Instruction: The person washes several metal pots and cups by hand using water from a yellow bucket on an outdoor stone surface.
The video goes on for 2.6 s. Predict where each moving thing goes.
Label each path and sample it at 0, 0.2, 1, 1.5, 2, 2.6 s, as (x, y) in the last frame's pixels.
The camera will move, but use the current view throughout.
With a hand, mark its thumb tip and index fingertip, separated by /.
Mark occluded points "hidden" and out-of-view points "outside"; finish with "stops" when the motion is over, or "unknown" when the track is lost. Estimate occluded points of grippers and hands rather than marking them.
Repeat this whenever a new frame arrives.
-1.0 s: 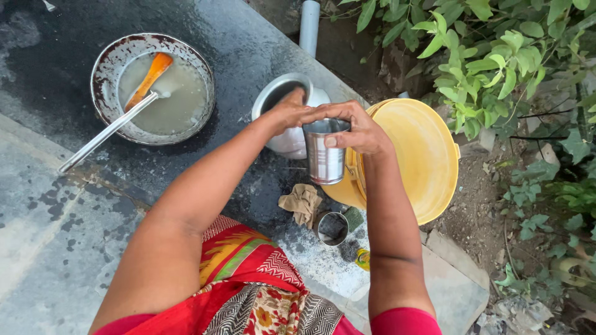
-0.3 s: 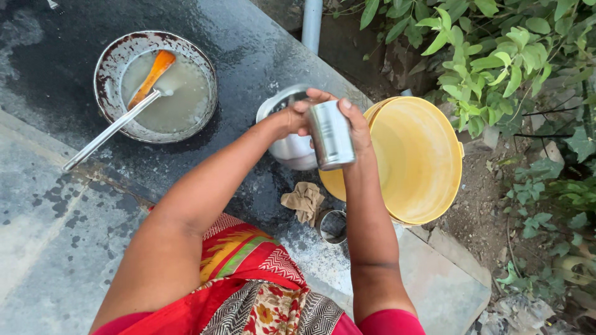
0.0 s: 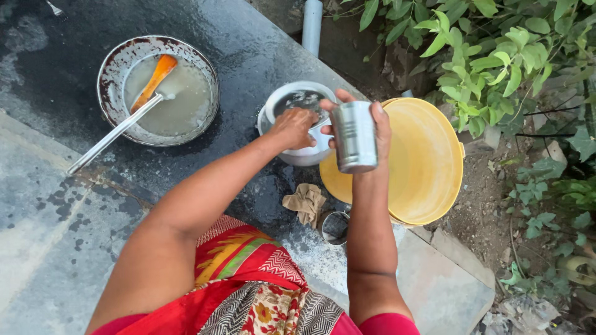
round aluminium pot: (298, 125) (282, 110) (297, 129) (271, 78) (184, 104) (24, 235)
steel tumbler cup: (354, 137) (366, 159) (383, 183) (345, 193) (326, 150) (239, 107)
left hand: (311, 143)/(312, 125) (281, 142)/(284, 135) (269, 101)/(273, 101) (231, 85)/(248, 76) (126, 123)/(152, 110) outside
right hand: (380, 105)/(340, 93) (394, 133)/(360, 115) (417, 167)/(389, 140) (374, 174)/(347, 153) (352, 137)/(321, 133) (241, 113)/(240, 99)

